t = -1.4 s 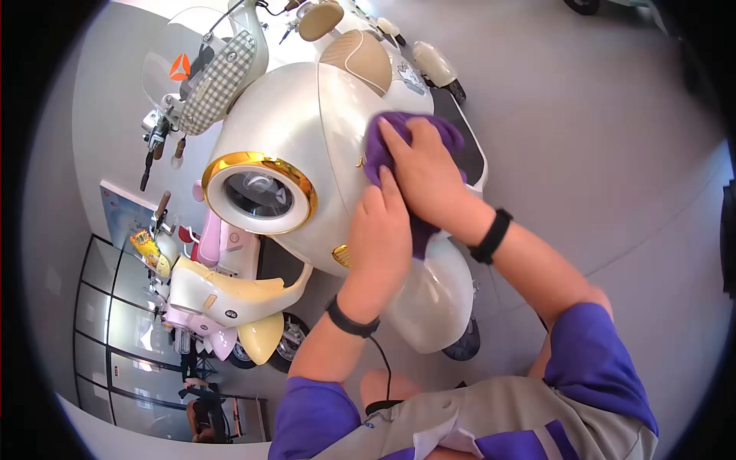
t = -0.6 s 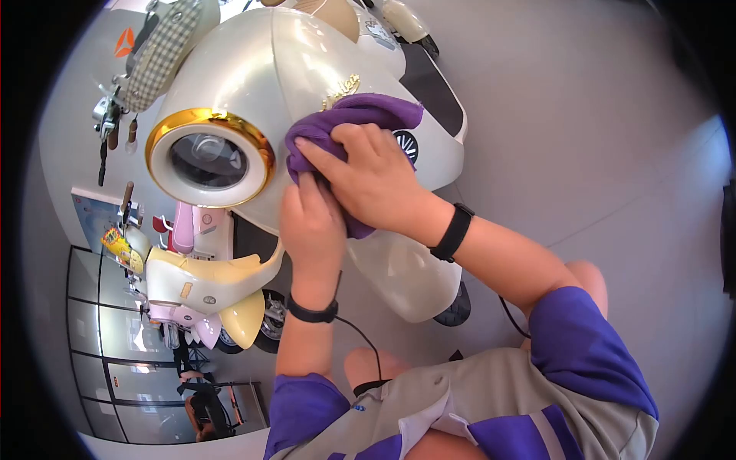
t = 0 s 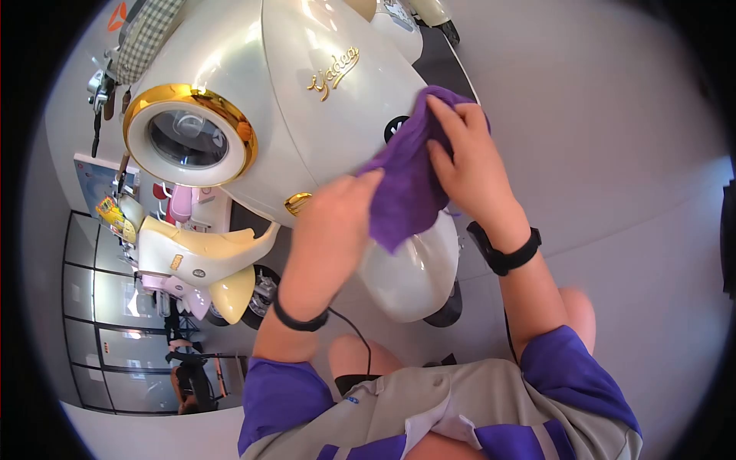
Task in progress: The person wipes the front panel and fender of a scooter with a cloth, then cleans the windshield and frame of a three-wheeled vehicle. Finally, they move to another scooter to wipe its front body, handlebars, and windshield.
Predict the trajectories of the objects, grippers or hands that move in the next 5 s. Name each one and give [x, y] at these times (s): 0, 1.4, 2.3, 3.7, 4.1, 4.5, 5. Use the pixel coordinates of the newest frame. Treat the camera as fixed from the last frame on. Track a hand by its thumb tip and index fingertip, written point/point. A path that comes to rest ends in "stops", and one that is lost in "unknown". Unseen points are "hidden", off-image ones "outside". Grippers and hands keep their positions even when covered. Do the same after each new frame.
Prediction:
purple cleaning cloth: [412, 170] [304, 237] [327, 231] [372, 291] [417, 300] [419, 276] [418, 244]
left hand: [361, 196]/[373, 174] [295, 243]/[290, 235] [305, 240]/[293, 229] [367, 314]/[348, 289] [413, 319]/[405, 306] [410, 299]/[398, 285] [418, 277]/[403, 255]
right hand: [440, 142]/[432, 100] [316, 228]/[297, 230] [355, 229]/[330, 222] [404, 307]/[386, 305] [439, 305]/[427, 304] [446, 264]/[436, 251] [435, 227]/[416, 193]

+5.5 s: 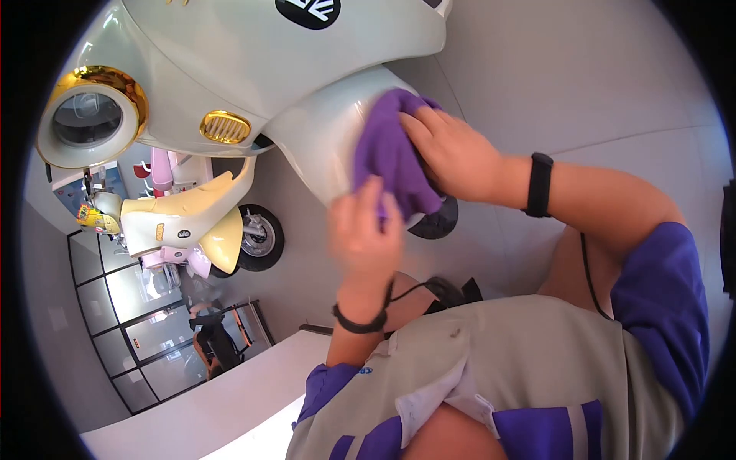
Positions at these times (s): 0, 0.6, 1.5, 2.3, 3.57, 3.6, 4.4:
purple cleaning cloth: [391, 152] [441, 176] [326, 216] [334, 210] [416, 21] [403, 31] hidden
left hand: [388, 199]/[373, 177] [423, 212]/[419, 197] [309, 203]/[298, 191] [322, 184]/[322, 170] outside outside [454, 11]/[445, 9]
right hand: [426, 155]/[401, 115] [445, 187]/[440, 162] [363, 223]/[323, 224] [348, 238]/[328, 238] [404, 25]/outside [397, 18]/outside [437, 28]/[443, 10]

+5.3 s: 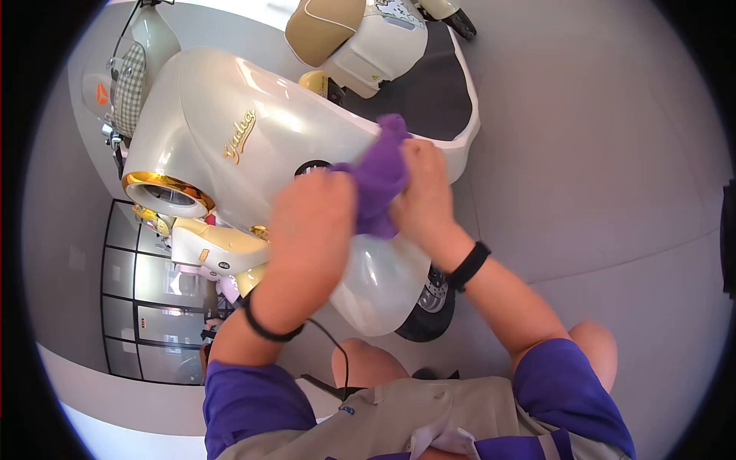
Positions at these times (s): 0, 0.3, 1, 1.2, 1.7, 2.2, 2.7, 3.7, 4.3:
purple cleaning cloth: [377, 178] [399, 181] [337, 213] [269, 211] [265, 249] [299, 241] [295, 224] [330, 225] [319, 237]
left hand: [337, 204]/[339, 196] [363, 200]/[362, 194] [309, 228]/[292, 224] [256, 230]/[240, 225] [262, 246]/[249, 240] [303, 230]/[306, 226] [308, 226]/[311, 221] [335, 209]/[337, 197] [314, 221]/[322, 209]
right hand: [389, 180]/[395, 159] [389, 181]/[403, 165] [354, 202]/[351, 183] [289, 190]/[266, 172] [272, 250]/[263, 252] [288, 252]/[290, 249] [279, 229]/[279, 222] [303, 240]/[307, 236] [304, 246]/[307, 243]

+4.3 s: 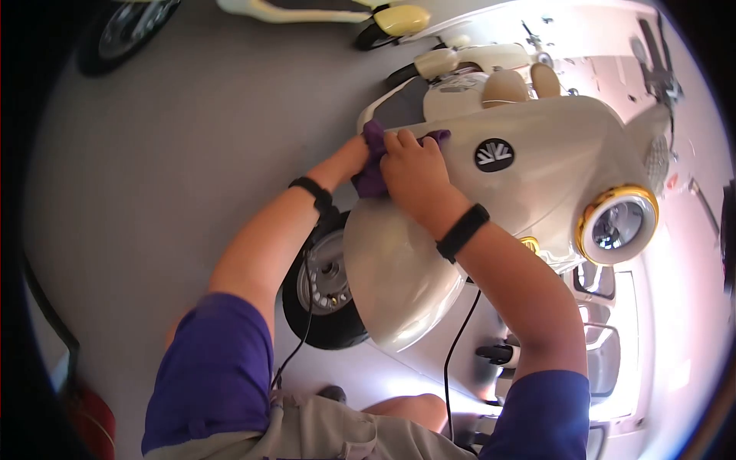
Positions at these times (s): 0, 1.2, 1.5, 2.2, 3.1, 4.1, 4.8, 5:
purple cleaning cloth: [373, 163] [675, 167] hidden hidden hidden hidden hidden hidden
left hand: [386, 142]/[391, 144] [674, 178]/[660, 167] unknown
right hand: [394, 173]/[393, 170] [673, 227]/[678, 213] unknown

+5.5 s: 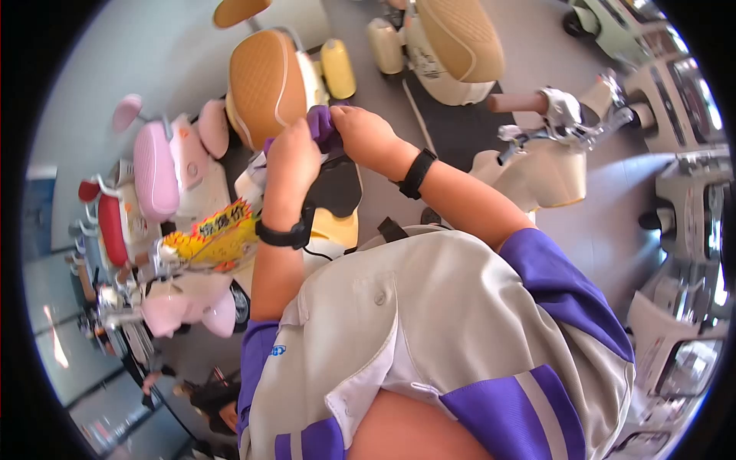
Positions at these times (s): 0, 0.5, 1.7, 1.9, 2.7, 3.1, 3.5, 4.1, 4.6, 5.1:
purple cleaning cloth: [321, 127] [534, 109] [630, 137] [607, 146] [628, 134] [641, 120] [633, 88] [615, 71] [624, 77] [620, 81]
left hand: [305, 138]/[305, 132] [521, 101]/[534, 93] [621, 140]/[636, 128] [597, 148]/[611, 136] [620, 139]/[636, 120] [639, 120]/[645, 107] [640, 90]/[631, 75] [619, 85]/[617, 79] [626, 77]/[623, 71] [623, 77]/[620, 71]
right hand: [344, 132]/[334, 121] [550, 117]/[544, 109] [625, 131]/[634, 123] [601, 144]/[611, 134] [619, 131]/[628, 121] [637, 128]/[638, 116] [636, 81]/[634, 77] [618, 81]/[616, 71] [618, 71]/[616, 64] [614, 75]/[610, 68]

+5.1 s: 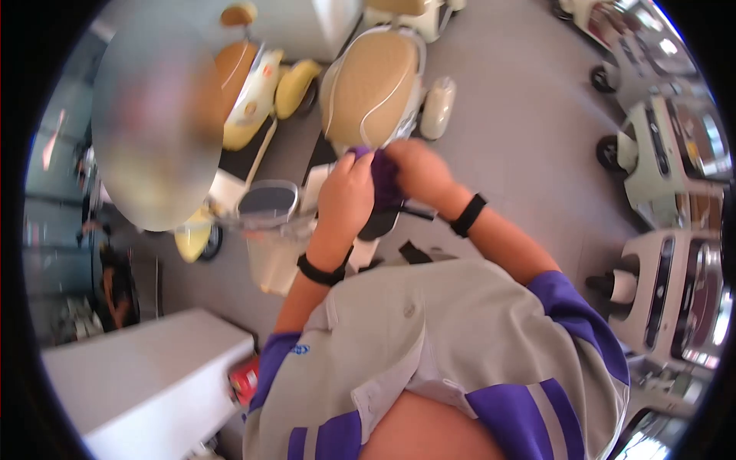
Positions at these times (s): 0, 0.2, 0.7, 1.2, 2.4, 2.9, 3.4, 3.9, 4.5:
purple cleaning cloth: [382, 178] [418, 151] [638, 193] [676, 249] [705, 287] [709, 273] [725, 261] [723, 259] hidden
left hand: [366, 169]/[369, 156] [395, 151]/[404, 139] [623, 158]/[626, 144] [675, 200]/[678, 196] [701, 283]/[706, 285] [705, 272]/[711, 271] unknown
right hand: [401, 168]/[389, 155] [446, 157]/[442, 136] [650, 220]/[652, 210] [684, 265]/[685, 254] [701, 291]/[707, 289] [706, 281]/[710, 277] unknown

